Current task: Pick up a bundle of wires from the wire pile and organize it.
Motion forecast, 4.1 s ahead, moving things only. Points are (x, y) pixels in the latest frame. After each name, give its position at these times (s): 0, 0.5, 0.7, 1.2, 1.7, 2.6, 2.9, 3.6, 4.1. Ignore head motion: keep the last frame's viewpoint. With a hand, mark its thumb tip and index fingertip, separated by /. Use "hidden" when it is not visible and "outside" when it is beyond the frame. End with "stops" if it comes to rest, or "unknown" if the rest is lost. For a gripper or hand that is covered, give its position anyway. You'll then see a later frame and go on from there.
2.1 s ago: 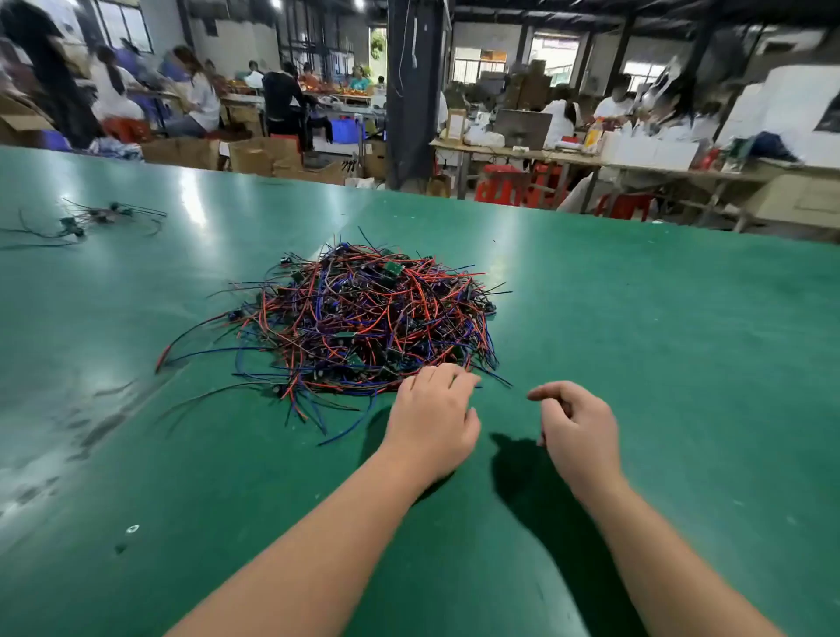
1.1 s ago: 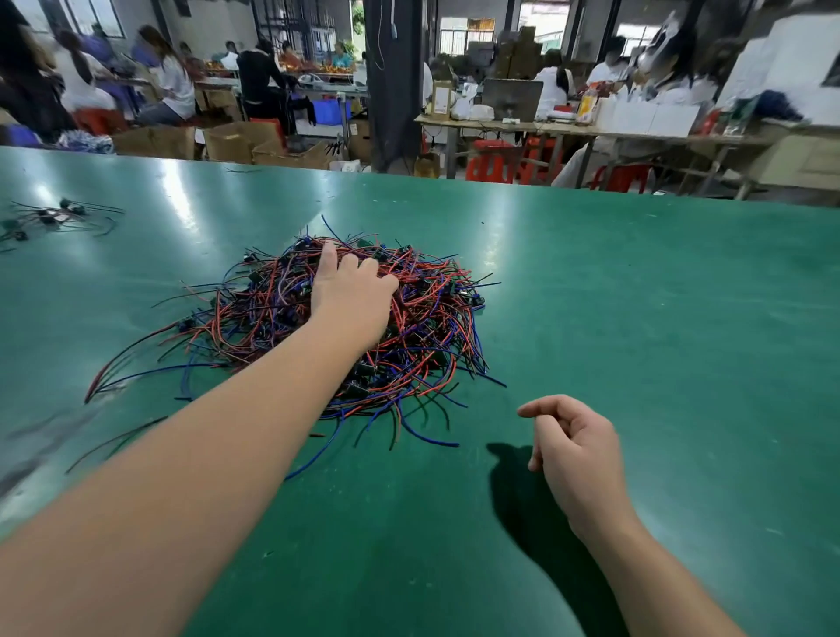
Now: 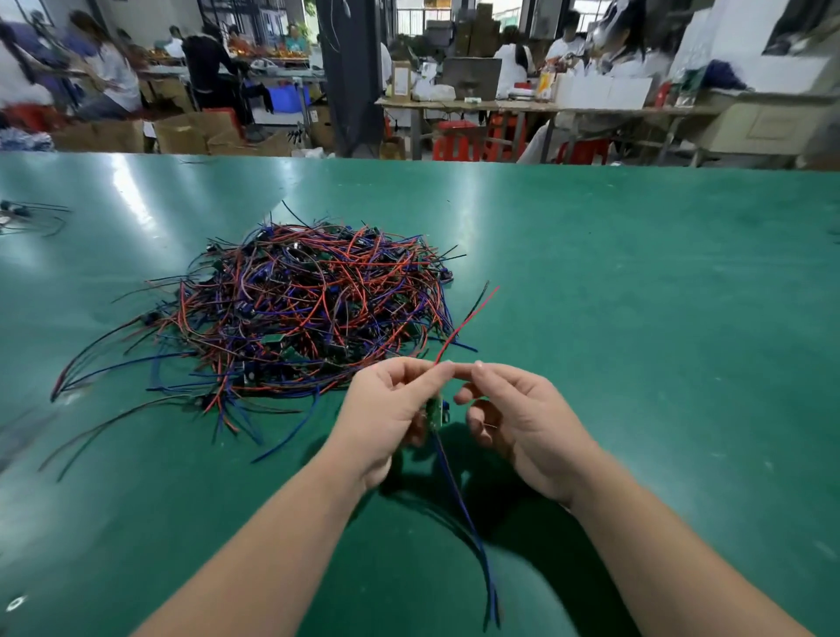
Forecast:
small circuit board with colored wires: (437, 412) (462, 384) (457, 386) (465, 430) (468, 455) (480, 462) (456, 383) (486, 419) (511, 464)
left hand: (455, 363)/(444, 372) (451, 380)/(464, 373) (454, 382)/(478, 390) (473, 426)/(468, 428) (479, 449)/(472, 455) (486, 455)/(498, 443) (470, 396)/(445, 382) (485, 419)/(487, 423) (521, 462)/(516, 470)
right hand: (469, 374)/(445, 379) (467, 390)/(458, 376) (460, 390)/(463, 385) (460, 406)/(457, 411) (496, 375)/(508, 376) (568, 329)/(534, 335) (490, 386)/(472, 372) (478, 385)/(478, 386) (527, 364)/(526, 361)

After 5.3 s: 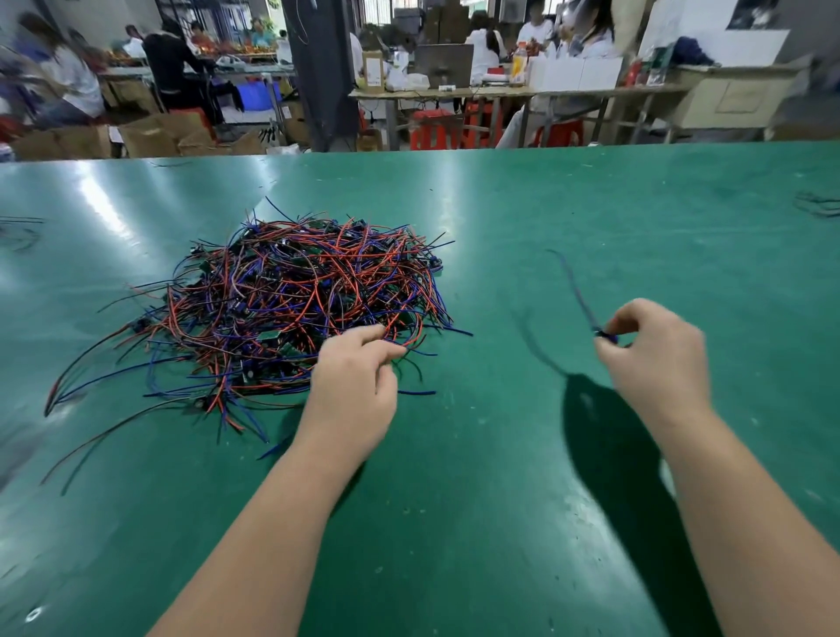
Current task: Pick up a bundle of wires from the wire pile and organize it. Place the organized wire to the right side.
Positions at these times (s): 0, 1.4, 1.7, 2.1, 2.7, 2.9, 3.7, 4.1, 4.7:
small circuit board with colored wires: (605, 338) (630, 359) stops
small circuit board with colored wires: hidden (469, 368) (497, 370) (479, 374) (516, 345) (528, 347) (481, 391) (515, 442) (506, 439)
left hand: (382, 363)/(398, 345) (388, 340)/(420, 313) (477, 364)/(486, 369) (471, 368)/(486, 388) (509, 417)/(472, 376) (434, 335)/(434, 355) (494, 403)/(491, 401) (525, 454)/(515, 450) (534, 440)/(522, 421)
right hand: (604, 340)/(604, 335) (545, 304)/(530, 309) (562, 296)/(543, 301) (523, 308)/(525, 333) (522, 333)/(507, 331) (535, 333)/(514, 327) (472, 376)/(480, 395) (546, 333)/(557, 331) (575, 308)/(564, 316)

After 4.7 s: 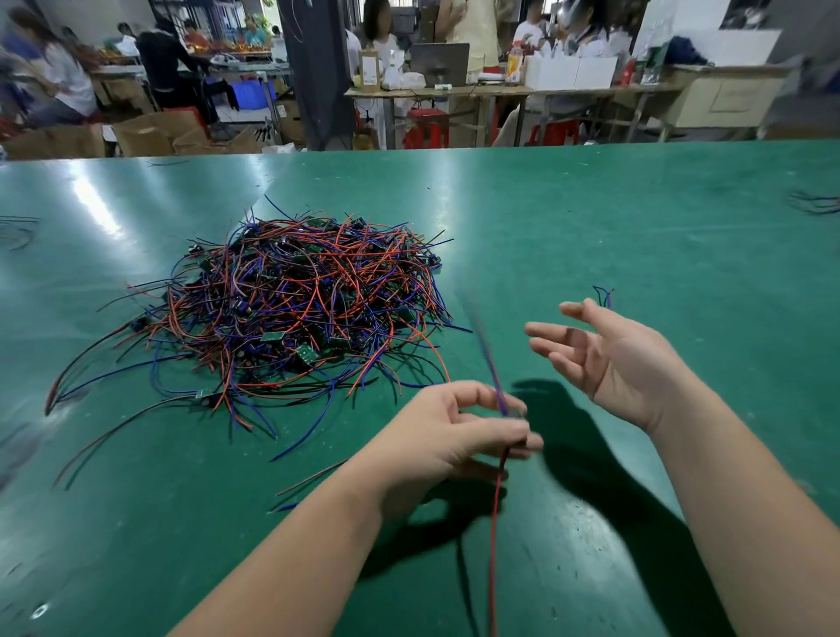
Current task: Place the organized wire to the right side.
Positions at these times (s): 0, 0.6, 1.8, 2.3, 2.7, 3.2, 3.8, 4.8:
small circuit board with colored wires: (508, 431) (475, 348) (507, 458) (515, 345) (613, 346) (603, 354) stops
small circuit board with colored wires: hidden hidden hidden hidden (431, 410) (462, 374) (477, 391) (492, 456)
left hand: (535, 431)/(523, 413) (485, 369)/(458, 362) (519, 456)/(508, 447) (459, 374)/(466, 383) (464, 398)/(434, 399) (461, 357)/(476, 361) (484, 369)/(491, 396) (512, 443)/(512, 439)
right hand: (573, 303)/(563, 311) (496, 344)/(495, 346) (555, 316)/(553, 321) (513, 357)/(512, 350) (591, 341)/(590, 338) (484, 362)/(469, 374) (482, 364)/(487, 369) (565, 321)/(570, 321)

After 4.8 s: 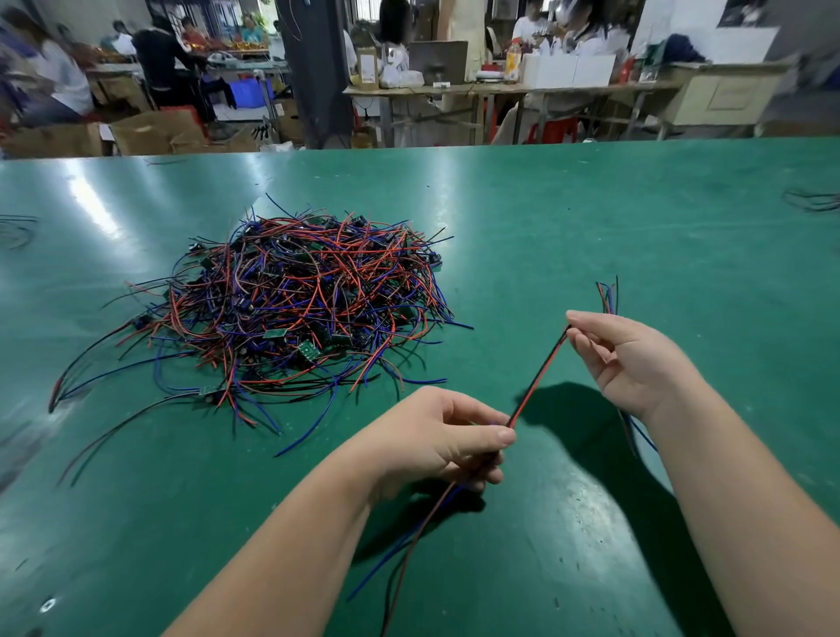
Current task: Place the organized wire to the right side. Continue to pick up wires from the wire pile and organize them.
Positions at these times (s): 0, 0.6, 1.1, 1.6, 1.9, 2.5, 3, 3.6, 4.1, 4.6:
small circuit board with colored wires: (493, 450) (451, 344) (493, 369) (488, 419) (500, 443) (482, 412) (567, 344) (585, 349) (603, 354) (603, 354)
small circuit board with colored wires: (274, 332) (274, 332) (274, 332) (274, 332) (274, 332) (274, 332) (274, 332) (314, 304) (359, 272) (480, 370)
left hand: (513, 437)/(514, 433) (456, 342)/(436, 340) (467, 370)/(466, 353) (500, 403)/(497, 411) (517, 432)/(508, 439) (493, 394)/(483, 401) (385, 346)/(389, 330) (291, 361)/(292, 324) (368, 284)/(373, 269) (480, 371)/(487, 379)
right hand: (565, 317)/(571, 318) (477, 370)/(476, 353) (498, 345)/(491, 341) (484, 362)/(493, 365) (536, 330)/(543, 327) (515, 321)/(526, 324) (557, 347)/(564, 337) (552, 341)/(547, 334) (484, 373)/(471, 370) (478, 356)/(475, 361)

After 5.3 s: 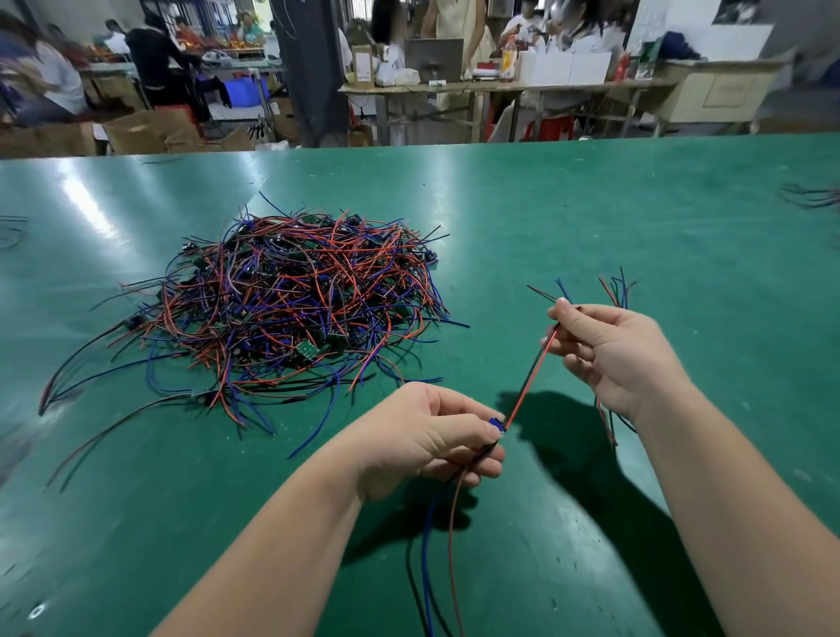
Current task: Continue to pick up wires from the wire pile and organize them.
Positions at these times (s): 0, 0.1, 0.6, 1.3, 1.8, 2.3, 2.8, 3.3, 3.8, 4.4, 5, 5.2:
small circuit board with colored wires: (493, 431) (489, 435) (436, 329) (483, 380) (520, 435) (504, 412) (474, 363) (585, 349) hidden hidden hidden hidden
small circuit board with colored wires: (307, 349) (307, 349) (307, 349) (307, 349) (307, 349) (307, 349) (307, 349) hidden hidden hidden (324, 309) (379, 307)
left hand: (496, 433)/(501, 426) (493, 437)/(510, 427) (433, 328)/(424, 326) (497, 389)/(482, 389) (537, 446)/(517, 444) (518, 422)/(513, 423) (457, 352)/(473, 366) (352, 370)/(352, 346) (357, 333)/(343, 373) (331, 356)/(316, 347) (343, 307)/(317, 298) (373, 290)/(368, 288)
right hand: (552, 303)/(552, 316) (558, 292)/(543, 315) (477, 365)/(465, 342) (479, 366)/(472, 344) (539, 316)/(537, 310) (559, 299)/(560, 303) (473, 373)/(472, 358) (568, 352)/(558, 356) (549, 359)/(555, 342) (531, 361)/(529, 348) (533, 358)/(526, 351) (488, 360)/(476, 361)

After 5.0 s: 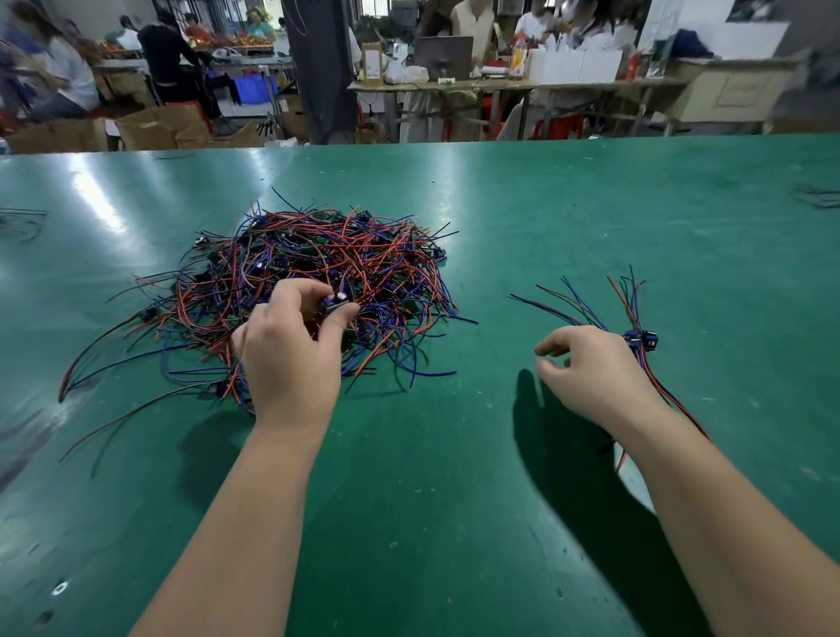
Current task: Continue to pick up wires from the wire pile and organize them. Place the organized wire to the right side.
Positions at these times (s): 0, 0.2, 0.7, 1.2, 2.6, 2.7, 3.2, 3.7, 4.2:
small circuit board with colored wires: (336, 302) (391, 300) (455, 355) (487, 380) (496, 416) (490, 379) (471, 336) (499, 384) (524, 442)
left hand: (355, 300)/(329, 292) (386, 283)/(380, 281) (448, 323)/(464, 361) (490, 361)/(496, 387) (505, 416)/(513, 413) (483, 379)/(494, 366) (469, 343)/(445, 357) (503, 365)/(503, 376) (532, 439)/(525, 440)
right hand: (540, 354)/(533, 347) (496, 355)/(485, 355) (464, 368)/(453, 332) (478, 353)/(480, 362) (576, 297)/(553, 311) (559, 305)/(531, 309) (489, 346)/(482, 345) (497, 355)/(511, 356) (569, 303)/(583, 310)

